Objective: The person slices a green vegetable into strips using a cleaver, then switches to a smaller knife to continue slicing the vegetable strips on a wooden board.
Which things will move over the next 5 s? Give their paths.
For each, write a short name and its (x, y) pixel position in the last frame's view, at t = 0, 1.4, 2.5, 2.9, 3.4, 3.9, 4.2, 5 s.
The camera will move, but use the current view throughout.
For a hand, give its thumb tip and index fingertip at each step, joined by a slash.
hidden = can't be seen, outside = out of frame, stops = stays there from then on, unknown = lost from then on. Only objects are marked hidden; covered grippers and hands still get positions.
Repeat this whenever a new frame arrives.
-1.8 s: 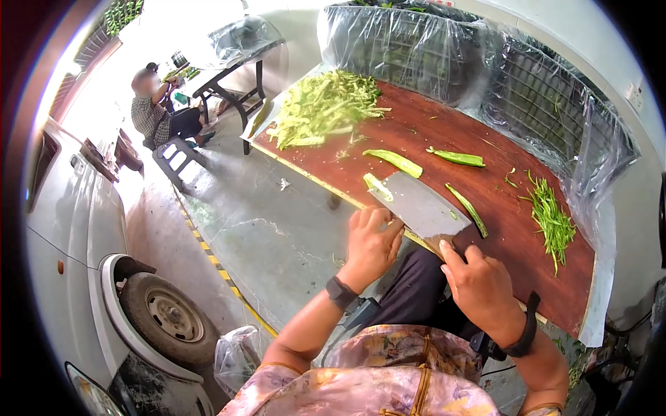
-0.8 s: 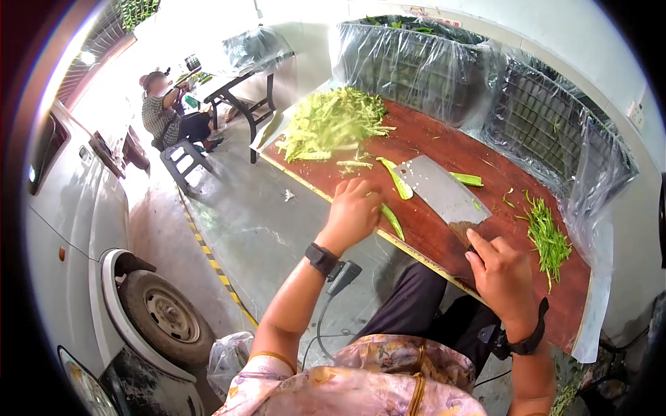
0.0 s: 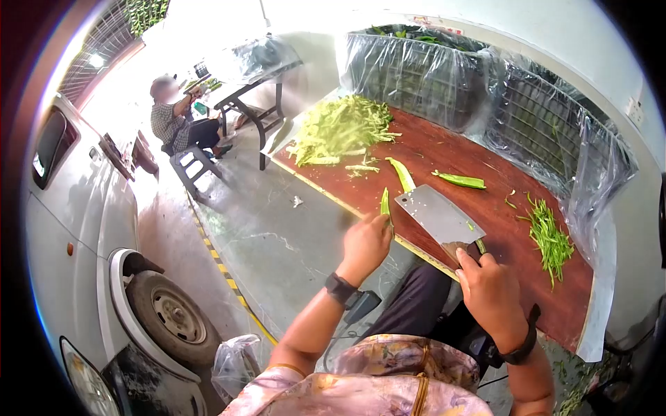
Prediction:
steel cleaver: (441, 218) (449, 173) (495, 227) (470, 245) (448, 246) (437, 229) (428, 201) (450, 157)
long green pepper strip: (385, 205) (374, 184) (377, 193) stops
narrow green pepper strip: (481, 245) (481, 245) (439, 208) (416, 211) (411, 209) (401, 202) (404, 213) (406, 211)
left hand: (387, 226)/(390, 218) (402, 203)/(398, 200) (426, 225)/(423, 219) (411, 244)/(413, 236) (405, 248)/(407, 244) (409, 243)/(411, 238) (409, 242)/(412, 234) (401, 239)/(405, 230)
right hand: (458, 272)/(459, 249) (477, 219)/(481, 201) (509, 288)/(515, 266) (489, 302)/(492, 280) (467, 304)/(470, 279) (455, 285)/(458, 262) (444, 248)/(446, 229) (476, 214)/(474, 194)

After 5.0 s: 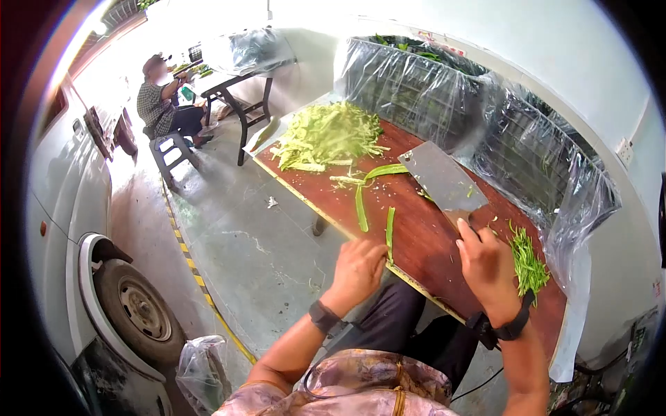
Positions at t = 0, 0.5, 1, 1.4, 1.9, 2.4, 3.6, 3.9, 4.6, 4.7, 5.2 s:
steel cleaver: (443, 181) (472, 248) (492, 265) (500, 263) (502, 268) (497, 263) (504, 273) (507, 267) (501, 274) (498, 272) (491, 277)
long green pepper strip: (361, 208) (361, 208) (360, 198) (383, 194) (448, 203) stops
narrow green pepper strip: (390, 231) (397, 219) (375, 200) (394, 204) (452, 208) stops
wide green pepper strip: (386, 170) (386, 170) (386, 170) (386, 170) (395, 164) (404, 158) (480, 279) (481, 277) (484, 275) (484, 275) (477, 274)
left hand: (382, 258)/(388, 250) (395, 241)/(397, 232) (364, 203)/(357, 192) (378, 207)/(371, 203) (421, 173)/(418, 167) (395, 156)/(396, 149) (466, 269)/(478, 264) (464, 269)/(473, 264) (471, 286)/(490, 276) (473, 287)/(489, 277) (473, 290)/(478, 283)
right hand: (462, 241)/(462, 221) (493, 310)/(494, 291) (509, 318)/(508, 302) (519, 319)/(516, 301) (521, 322)/(518, 305) (510, 324)/(508, 308) (516, 327)/(520, 321) (520, 324)/(523, 312) (518, 317)/(524, 308) (517, 315)/(523, 307) (512, 317)/(515, 316)

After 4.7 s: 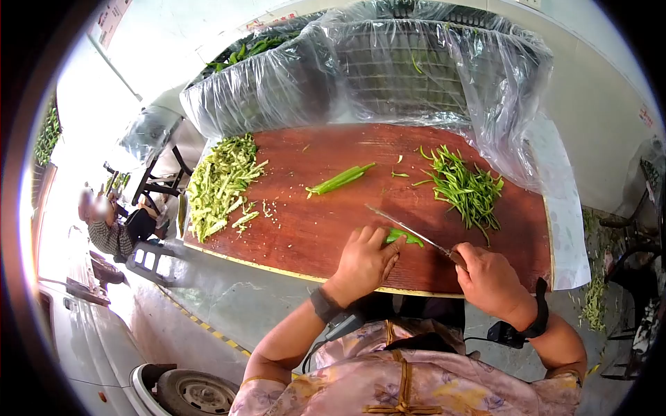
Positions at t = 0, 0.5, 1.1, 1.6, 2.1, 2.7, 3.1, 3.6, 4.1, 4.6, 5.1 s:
steel cleaver: (409, 230) (405, 239) (398, 230) (382, 222) (397, 232) (391, 199) (393, 234) (383, 202) (387, 231) (376, 228) (386, 224)
wide green pepper strip: (401, 237) (396, 238) stops
right hand: (458, 266)/(462, 254) (452, 270)/(456, 267) (442, 265)/(449, 258) (428, 256)/(432, 249) (439, 271)/(446, 265) (428, 230)/(432, 223) (439, 271)/(444, 266) (417, 234)/(422, 222) (436, 264)/(438, 259) (427, 260)/(428, 253) (427, 261)/(436, 252)

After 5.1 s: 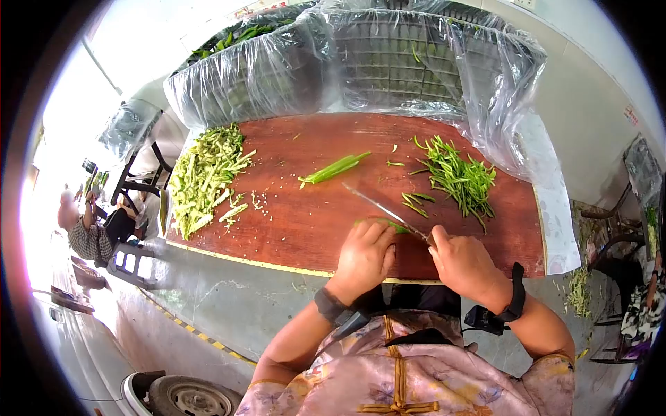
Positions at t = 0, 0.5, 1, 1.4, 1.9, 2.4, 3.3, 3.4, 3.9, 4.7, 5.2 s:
steel cleaver: (387, 212) (373, 213) (384, 206) (391, 220) (365, 194) (384, 218) (386, 215) (385, 216) (358, 204) (381, 219) (375, 191)
wide green pepper strip: (391, 225) (362, 222) (390, 226) (389, 225) (382, 225) (387, 225) (388, 228) (386, 226) (379, 224) stops
right hand: (431, 249)/(439, 239) (420, 243)/(426, 231) (429, 245)/(436, 234) (434, 256)/(443, 248) (403, 222)/(408, 207) (429, 254)/(436, 243) (428, 252)/(436, 240) (427, 255)/(435, 244) (406, 232)/(404, 221) (425, 256)/(433, 244) (407, 225)/(414, 214)

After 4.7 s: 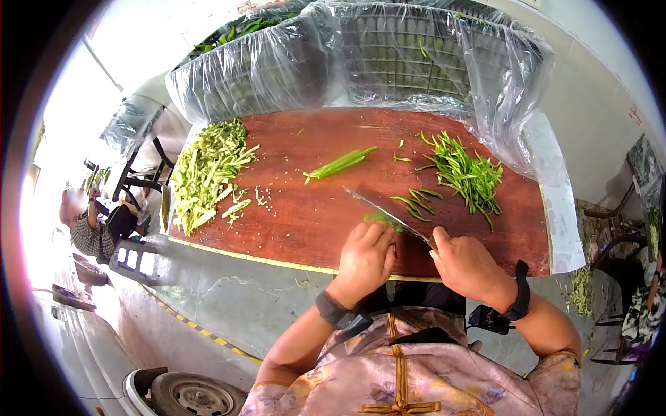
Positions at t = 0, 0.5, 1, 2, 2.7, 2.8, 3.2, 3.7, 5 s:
steel cleaver: (388, 215) (382, 186) (384, 217) (388, 187) (379, 217) (362, 208) (374, 202) (372, 214) (356, 197)
right hand: (432, 254)/(440, 242) (414, 222)/(421, 210) (430, 253)/(439, 244) (427, 233)/(435, 224) (424, 248)/(431, 237) (407, 238)/(412, 226) (418, 241)/(427, 229) (417, 247)/(425, 236) (393, 229)/(399, 212)

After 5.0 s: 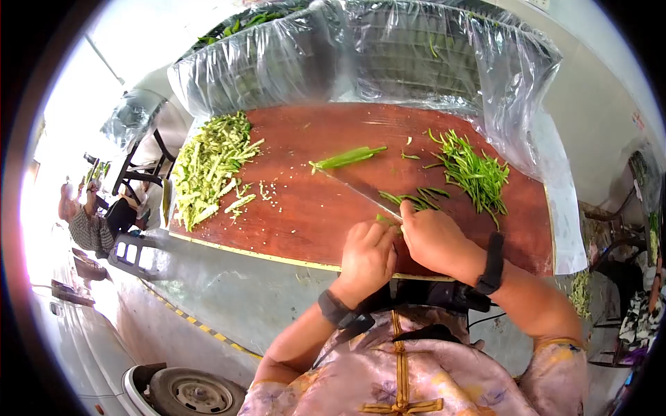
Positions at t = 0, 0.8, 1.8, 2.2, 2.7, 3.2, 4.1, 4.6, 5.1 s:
steel cleaver: (364, 194) (383, 218) (386, 204) (384, 203) (383, 187) (398, 216) (369, 194) (400, 214) (373, 216)
wide green pepper strip: (386, 220) (387, 224) (404, 224) (403, 223) (403, 224) (405, 226) (398, 221) (403, 230) (397, 227)
right hand: (402, 227)/(408, 210) (427, 253)/(434, 242) (427, 240)/(433, 221) (427, 241)/(433, 222) (417, 223)/(423, 204) (441, 255)/(450, 246) (413, 230)/(419, 214) (438, 254)/(447, 243) (420, 249)/(426, 236)

